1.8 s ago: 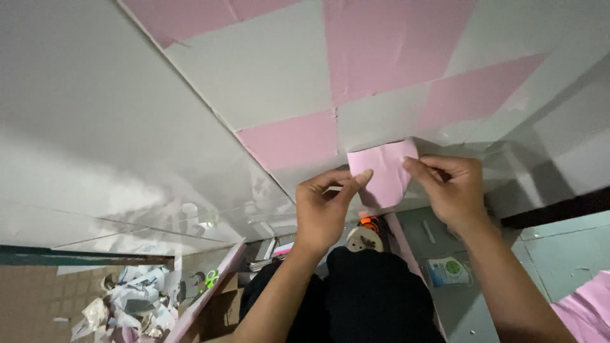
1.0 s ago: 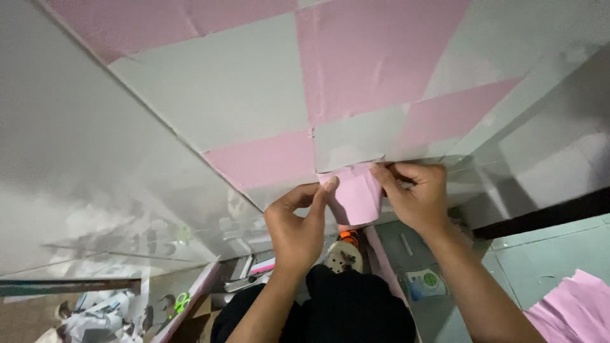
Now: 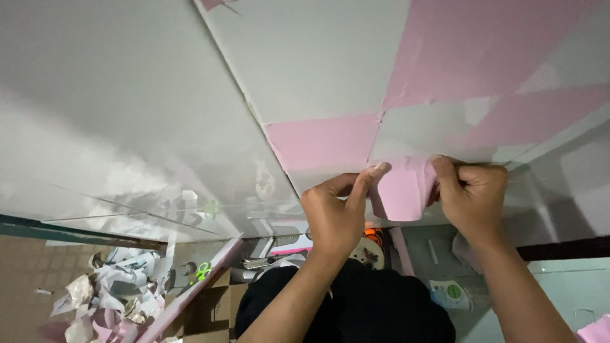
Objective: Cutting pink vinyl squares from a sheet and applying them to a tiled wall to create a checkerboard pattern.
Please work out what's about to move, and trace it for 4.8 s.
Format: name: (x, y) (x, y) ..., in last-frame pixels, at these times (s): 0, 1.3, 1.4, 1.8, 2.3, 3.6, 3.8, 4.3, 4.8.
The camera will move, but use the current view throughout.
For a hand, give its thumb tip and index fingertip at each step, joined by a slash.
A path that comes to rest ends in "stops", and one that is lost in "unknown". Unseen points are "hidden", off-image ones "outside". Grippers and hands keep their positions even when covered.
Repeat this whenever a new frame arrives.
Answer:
small pink vinyl square with white backing: (401, 189) (435, 207) (499, 234) (481, 285) outside hidden hidden hidden hidden
left hand: (368, 171)/(377, 170) (403, 202)/(402, 208) (402, 214)/(399, 222) (363, 293)/(364, 289) outside unknown
right hand: (436, 159)/(455, 204) (472, 206)/(453, 202) (522, 215)/(496, 221) (517, 252)/(504, 252) outside unknown

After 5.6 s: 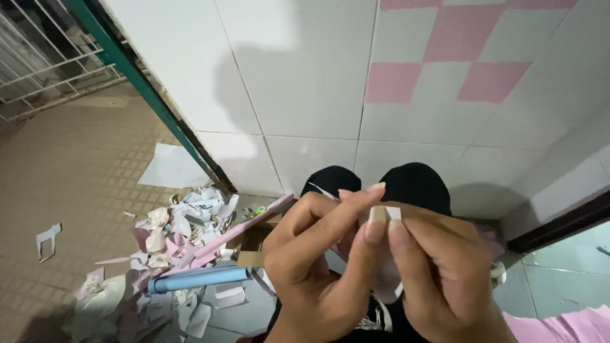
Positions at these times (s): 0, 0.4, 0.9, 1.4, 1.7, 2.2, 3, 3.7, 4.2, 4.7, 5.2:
small pink vinyl square with white backing: (386, 255) (364, 247) (385, 280) (383, 289) (380, 293) (373, 293) (368, 275) (378, 299) (377, 304) (378, 305) (375, 310)
left hand: (376, 216)/(375, 188) (382, 233)/(378, 210) (375, 234)/(379, 221) (382, 238)/(383, 223) (379, 236)/(379, 221) (368, 234)/(371, 217) (351, 216)/(364, 213) (362, 237)/(377, 236) (364, 244)/(376, 242) (357, 240)/(376, 245) (367, 265)/(375, 263)
right hand: (397, 229)/(368, 232) (388, 254)/(383, 258) (396, 250)/(372, 239) (399, 255)/(379, 256) (393, 255)/(385, 271) (383, 249)/(374, 270) (383, 234)/(407, 273) (394, 251)/(424, 288) (391, 253)/(410, 294) (391, 254)/(399, 290) (392, 265)/(406, 304)

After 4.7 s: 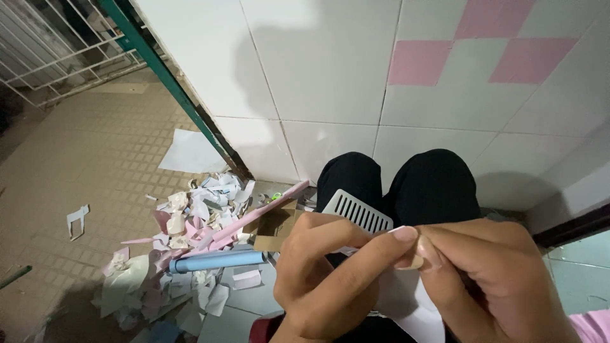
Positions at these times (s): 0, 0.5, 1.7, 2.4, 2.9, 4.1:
small pink vinyl square with white backing: (407, 295) (405, 302) (370, 225) (437, 306) (425, 314) (417, 324)
left hand: (385, 228)/(409, 232) (398, 254)/(407, 252) (361, 194)/(339, 170) (453, 288)/(440, 263) (418, 263)/(436, 263) (403, 292)/(425, 283)
right hand: (422, 243)/(427, 281) (423, 255)/(436, 296) (408, 233)/(400, 276) (456, 282)/(430, 259) (454, 289)/(421, 273) (415, 292)/(435, 330)

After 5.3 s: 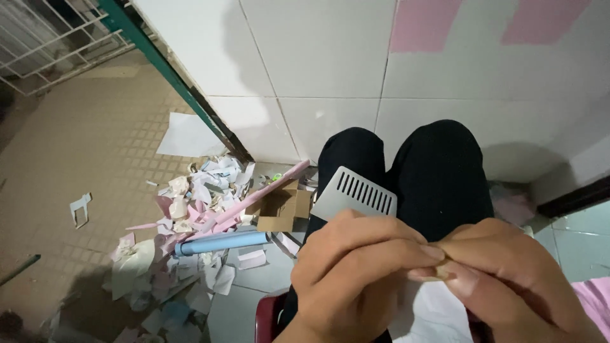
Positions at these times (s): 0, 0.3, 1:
left hand: (427, 240)/(438, 251) (412, 250)/(425, 252) (416, 261)/(438, 257)
right hand: (459, 274)/(424, 255) (451, 264)/(419, 258) (465, 273)/(429, 261)

